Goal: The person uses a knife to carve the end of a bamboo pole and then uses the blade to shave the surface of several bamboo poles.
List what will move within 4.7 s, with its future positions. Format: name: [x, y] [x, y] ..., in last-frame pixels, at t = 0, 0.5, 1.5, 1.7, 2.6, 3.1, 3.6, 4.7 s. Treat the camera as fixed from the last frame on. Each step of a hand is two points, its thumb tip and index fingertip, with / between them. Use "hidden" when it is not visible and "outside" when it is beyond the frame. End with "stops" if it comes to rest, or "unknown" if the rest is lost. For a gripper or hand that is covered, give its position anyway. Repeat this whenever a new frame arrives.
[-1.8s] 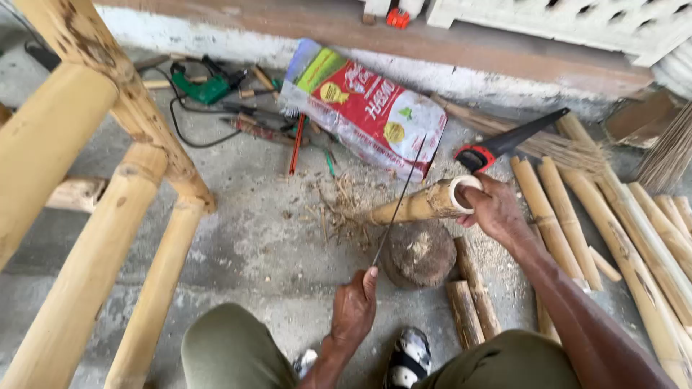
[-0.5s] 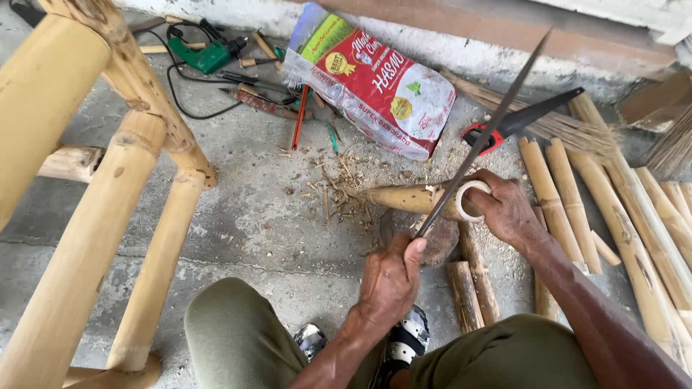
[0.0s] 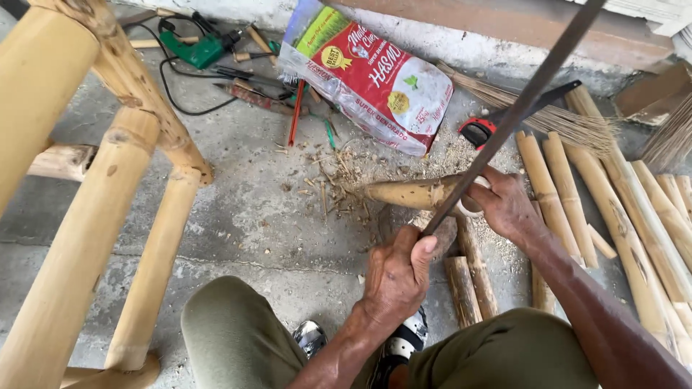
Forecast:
long machete knife: [504, 132] [508, 130] [491, 136] [450, 159] [394, 187] [481, 141] [447, 164] [422, 182]
tan bamboo pole: [422, 194] [421, 193] [423, 191] [425, 193] [425, 190] [427, 187] [428, 188] [436, 192]
left hand: [429, 241]/[421, 250] [431, 240]/[423, 246] [422, 240]/[418, 254] [413, 235]/[412, 248] [376, 246]/[375, 261] [423, 240]/[420, 251] [408, 230]/[404, 239] [396, 239]/[401, 257]
right hand: [467, 193]/[462, 188] [467, 195]/[464, 186] [469, 187]/[464, 181] [473, 181]/[462, 174] [480, 178]/[467, 166] [475, 173]/[469, 169] [477, 176]/[471, 169] [486, 183]/[473, 175]

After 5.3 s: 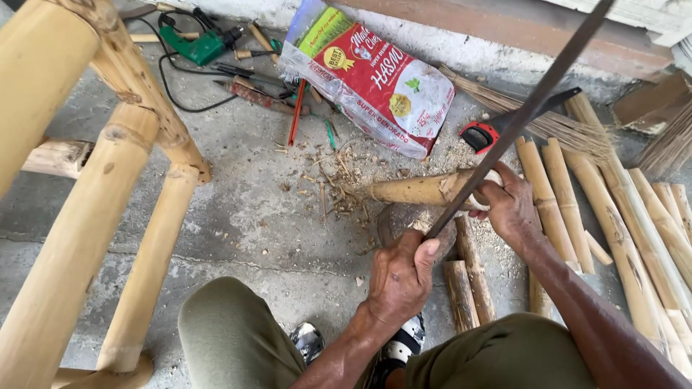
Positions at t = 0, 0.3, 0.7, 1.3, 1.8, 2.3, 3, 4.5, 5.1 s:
long machete knife: [508, 134] [483, 144] [469, 154] [504, 132] [476, 147] [454, 162] [459, 165] [442, 156] [502, 133]
left hand: [432, 243]/[423, 254] [419, 242]/[418, 251] [415, 240]/[416, 251] [428, 240]/[422, 252] [416, 242]/[417, 250] [411, 241]/[410, 255] [419, 247]/[418, 260] [402, 242]/[403, 253] [422, 240]/[420, 252]
right hand: [484, 180]/[473, 170] [485, 181]/[476, 175] [483, 179]/[474, 179] [480, 179]/[472, 174] [491, 185]/[484, 180] [489, 181]/[477, 175] [482, 181]/[475, 180] [489, 178]/[484, 171] [483, 183]/[474, 177]

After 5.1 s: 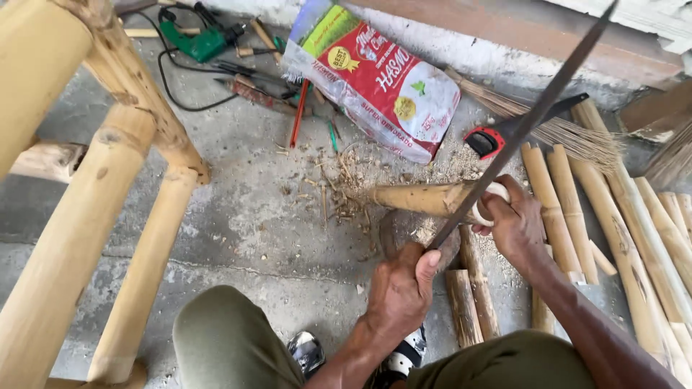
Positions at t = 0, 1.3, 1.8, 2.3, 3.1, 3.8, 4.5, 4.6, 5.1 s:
long machete knife: [512, 143] [465, 181] [399, 208] [422, 203] [330, 239] [359, 257] [387, 256] [401, 237] [421, 218]
tan bamboo pole: [439, 200] [431, 204] [435, 205] [433, 204] [420, 234] [558, 191] [572, 235] [573, 233] [558, 235]
left hand: [428, 251]/[424, 262] [418, 257]/[414, 267] [384, 265]/[384, 281] [404, 257]/[398, 266] [323, 284]/[337, 312] [353, 300]/[342, 317] [369, 302]/[354, 314] [375, 282]/[363, 297] [398, 258]/[384, 273]
right hand: [490, 192]/[480, 186] [482, 199]/[474, 189] [487, 200]/[479, 193] [483, 197]/[480, 194] [419, 233]/[402, 220] [469, 216]/[478, 195] [630, 230]/[677, 208] [620, 232]/[660, 215] [635, 239]/[649, 219]

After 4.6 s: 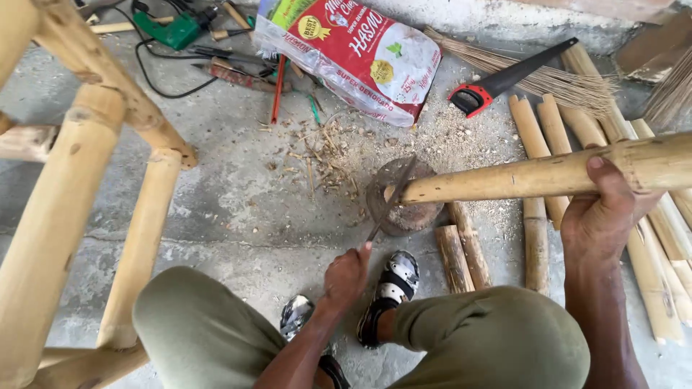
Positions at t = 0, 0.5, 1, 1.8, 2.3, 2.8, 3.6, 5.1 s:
long machete knife: [390, 203] [409, 183] [433, 184] [387, 201] [408, 188] [405, 187] [381, 197] [410, 193]
tan bamboo pole: [551, 176] [537, 180] [527, 188] [526, 201] [524, 201] [522, 205] [524, 205] [530, 196]
left hand: [367, 249]/[357, 265] [388, 224]/[376, 241] [395, 216]/[385, 239] [369, 233]/[362, 257] [379, 225]/[369, 251] [382, 228]/[368, 242] [364, 225]/[357, 249] [388, 235]/[375, 252]
right hand: [596, 168]/[639, 147] [611, 173]/[627, 152] [611, 196]/[623, 183] [585, 214]/[601, 200] [578, 218]/[610, 192] [573, 228]/[607, 202] [592, 233]/[615, 201] [576, 197]/[595, 183]

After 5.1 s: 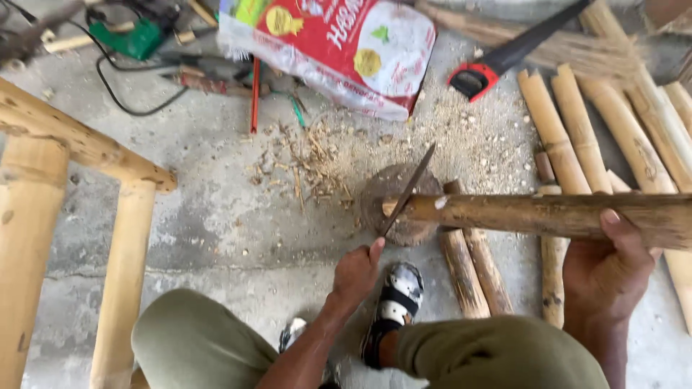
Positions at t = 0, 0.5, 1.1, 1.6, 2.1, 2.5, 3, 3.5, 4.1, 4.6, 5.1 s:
long machete knife: [405, 196] [436, 198] [415, 198] [422, 202] [422, 203] [409, 194] [385, 196] [436, 208] [412, 201] [376, 215] [375, 208]
tan bamboo pole: [546, 215] [546, 222] [557, 235] [545, 228] [548, 225] [551, 228] [566, 239] [548, 242] [539, 247] [613, 240] [520, 300]
left hand: [382, 248]/[370, 264] [389, 248]/[383, 259] [373, 245]/[366, 269] [381, 255]/[369, 267] [383, 254]/[373, 260] [378, 244]/[371, 262] [358, 235]/[349, 260] [385, 251]/[371, 268] [371, 249]/[358, 270] [357, 244]/[349, 267] [350, 248]/[341, 280]
right hand: [608, 221]/[636, 198] [592, 248]/[633, 216] [606, 270]/[663, 229] [602, 261]/[641, 229] [620, 235]/[665, 210] [618, 258]/[673, 229] [609, 280]/[672, 241] [608, 282]/[665, 249] [606, 296]/[655, 259] [544, 256]/[572, 205] [490, 292]/[522, 273]

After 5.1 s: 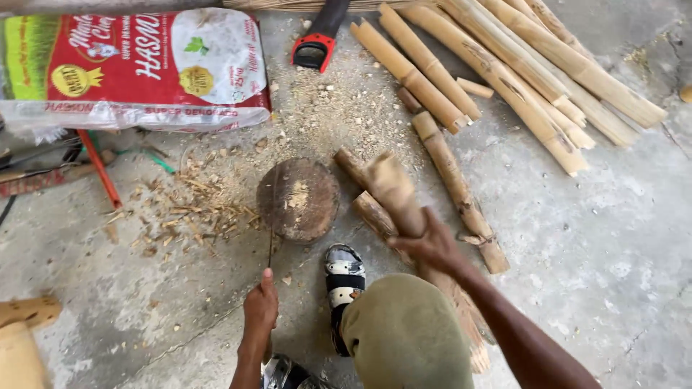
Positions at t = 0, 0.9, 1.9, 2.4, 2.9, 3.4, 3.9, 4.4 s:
long machete knife: [272, 221] [261, 241] [269, 234] [260, 264] [261, 276] [235, 251] [223, 214] [257, 216]
tan bamboo pole: [416, 238] [348, 274] stops
mottled bamboo pole with dark knots: [458, 190] [450, 200] [453, 198] [524, 158] [459, 104] [289, 93] [264, 106] [271, 121]
left hand: [266, 270]/[275, 303] [257, 280]/[266, 310] [274, 288]/[280, 311] [277, 312]/[278, 325] [274, 327]/[277, 335] [247, 331]/[259, 337] [232, 305]/[251, 312] [257, 284]/[260, 295]
right hand: [391, 245]/[412, 213] [478, 270]/[492, 277] [501, 263]/[492, 264] [592, 164]/[660, 137] [470, 59]/[493, 11] [286, 24]/outside outside [272, 21]/[298, 20]

